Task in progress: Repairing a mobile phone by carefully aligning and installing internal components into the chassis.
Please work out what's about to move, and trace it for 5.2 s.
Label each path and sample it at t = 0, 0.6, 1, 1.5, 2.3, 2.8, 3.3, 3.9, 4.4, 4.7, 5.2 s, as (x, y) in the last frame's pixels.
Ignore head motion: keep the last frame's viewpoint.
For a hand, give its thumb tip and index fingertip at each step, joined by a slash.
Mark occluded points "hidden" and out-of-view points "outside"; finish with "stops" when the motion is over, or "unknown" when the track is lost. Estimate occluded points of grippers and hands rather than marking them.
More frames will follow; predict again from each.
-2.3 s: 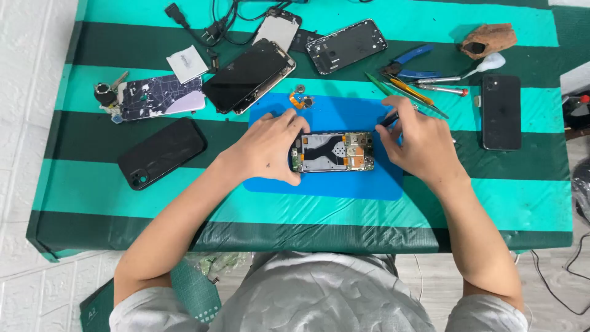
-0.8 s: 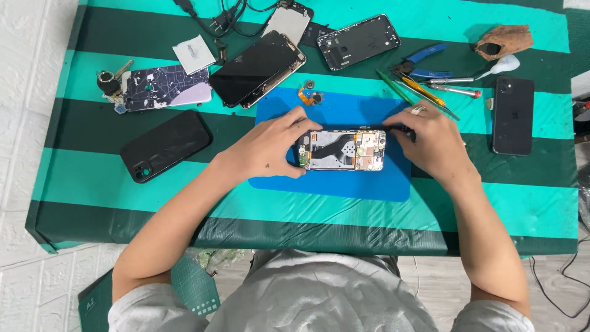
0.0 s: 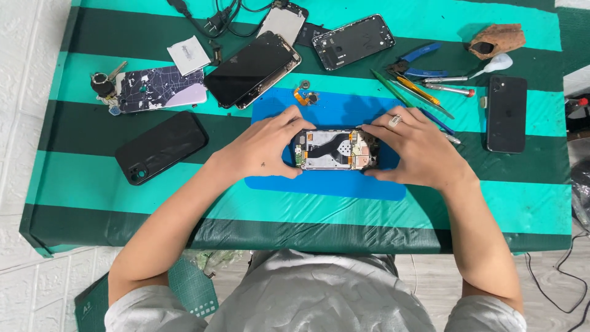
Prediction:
black precision screwdriver: (382, 125) (374, 122) (378, 122) (373, 117) (373, 117) (384, 120) (385, 118) (404, 106) (397, 105) (414, 96) (397, 121)
right hand: (365, 171)/(369, 132) (388, 131)/(375, 126) (381, 124)/(379, 119) (364, 146)/(369, 139) (360, 174)/(364, 150) (388, 126)/(388, 115) (391, 121)/(387, 112) (400, 111)/(401, 88) (389, 123)/(395, 80) (398, 100)/(422, 84) (394, 127)/(396, 120)

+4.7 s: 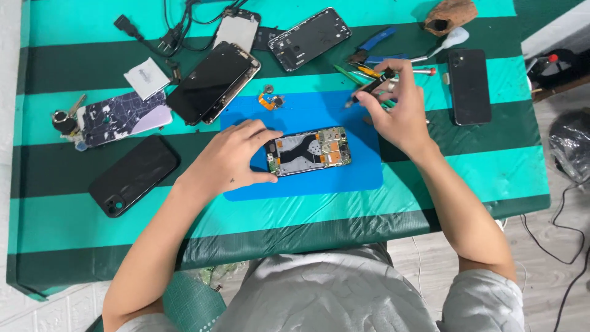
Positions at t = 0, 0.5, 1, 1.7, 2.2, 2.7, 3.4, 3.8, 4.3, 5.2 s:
black precision screwdriver: (371, 87) (361, 112) (356, 107) (347, 109) (342, 113) (338, 123) (330, 121) stops
small orange flex cable component: (265, 102) (265, 102) (265, 102) (265, 102) (265, 102) (265, 102) (284, 128) (306, 151) (323, 140) (319, 153)
left hand: (276, 181)/(281, 135) (274, 180)/(280, 136) (274, 179)/(281, 137) (274, 179)/(274, 139) (263, 141)/(266, 126) (269, 110)/(261, 87) (285, 134)/(285, 118) (306, 158)/(307, 139) (310, 164)/(308, 141) (306, 174)/(309, 138)
right hand: (358, 92)/(377, 73) (360, 118)/(361, 112) (354, 113)/(354, 106) (363, 103)/(365, 98) (347, 116)/(347, 109) (346, 124)/(348, 119) (336, 117)/(329, 104) (316, 152)/(317, 162) (325, 144)/(331, 145) (327, 149)/(331, 155)

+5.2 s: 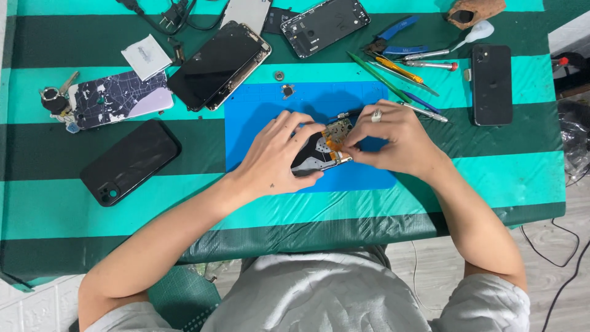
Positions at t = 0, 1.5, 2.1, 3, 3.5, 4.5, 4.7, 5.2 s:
left hand: (317, 169)/(324, 130) (320, 175)/(325, 140) (318, 170)/(320, 144) (321, 170)/(322, 142) (321, 173)/(319, 144) (323, 176)/(319, 144) (323, 176)/(319, 144) (323, 173)/(324, 138)
right hand: (344, 142)/(348, 150) (330, 149)/(340, 155) (328, 151)/(334, 153) (327, 156)/(332, 156) (327, 163)/(332, 162) (334, 162)/(338, 157) (335, 163)/(337, 156) (333, 164)/(337, 161)

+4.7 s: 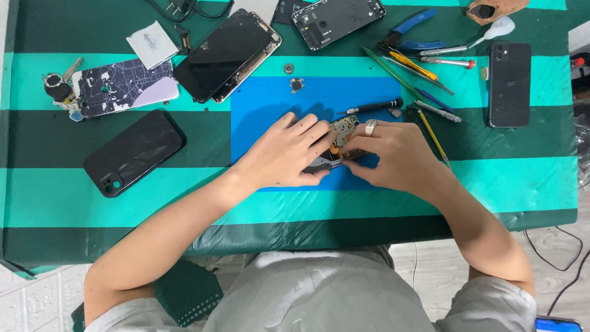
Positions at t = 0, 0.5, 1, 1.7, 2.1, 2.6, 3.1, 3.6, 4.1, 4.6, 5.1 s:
small dark module with metal rim: (296, 85) (296, 85) (296, 85) (297, 84) (297, 84) (298, 86) (303, 97) (332, 146) (344, 141) stops
left hand: (330, 173)/(327, 141) (330, 170)/(333, 134) (328, 169)/(332, 155) (284, 98)/(292, 88) (285, 98)/(304, 91) (287, 99)/(301, 95) (295, 98)/(306, 93) (324, 142)/(329, 127) (330, 165)/(330, 137) (328, 168)/(331, 135) (331, 170)/(333, 139)
right hand: (343, 161)/(346, 153) (342, 161)/(345, 159) (344, 163)/(345, 161) (369, 105)/(374, 111) (368, 110)/(372, 110) (365, 112)/(370, 112) (360, 113)/(364, 115) (341, 146)/(340, 152) (347, 138)/(352, 145) (342, 141)/(348, 148) (340, 139)/(349, 146)

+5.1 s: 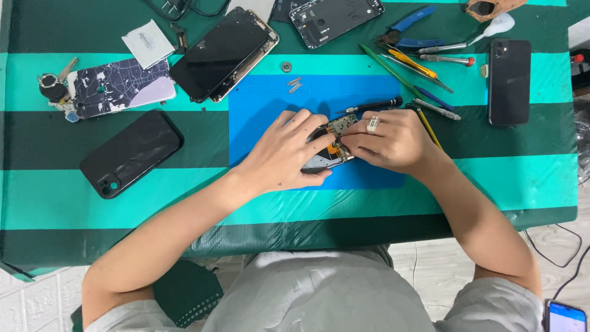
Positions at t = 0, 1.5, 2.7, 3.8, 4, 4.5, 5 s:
small dark module with metal rim: (338, 141) (338, 141) hidden (354, 142) stops
left hand: (330, 170)/(332, 139) (329, 167)/(329, 140) (335, 166)/(343, 145) stops
right hand: (338, 138)/(348, 146) (344, 148)/(346, 145) (351, 147)/(359, 148) (352, 150)/(365, 151) stops

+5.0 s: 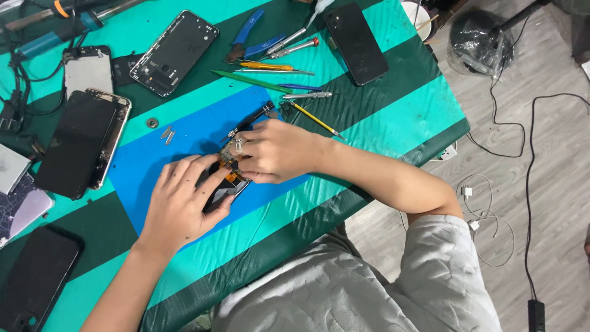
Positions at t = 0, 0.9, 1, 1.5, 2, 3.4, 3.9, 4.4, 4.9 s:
opened phone chassis with exposed circuit board: (226, 179) (226, 179) (225, 179) (220, 181) (217, 186) (213, 185) (212, 186) stops
left hand: (235, 192)/(228, 171) (235, 194)/(227, 172) (235, 195)/(227, 171) (230, 195)/(225, 170) (201, 174)/(197, 157) (156, 140)/(157, 141) (147, 144)/(158, 126) (152, 140)/(156, 132) (163, 151)/(165, 150)
right hand: (236, 174)/(256, 168) (236, 177)/(251, 167) (235, 175)/(249, 167) (236, 174)/(247, 168) (234, 174)/(242, 170) (234, 176)/(243, 171) (233, 176)/(241, 173) (233, 175)/(243, 172) (227, 171)/(233, 166)

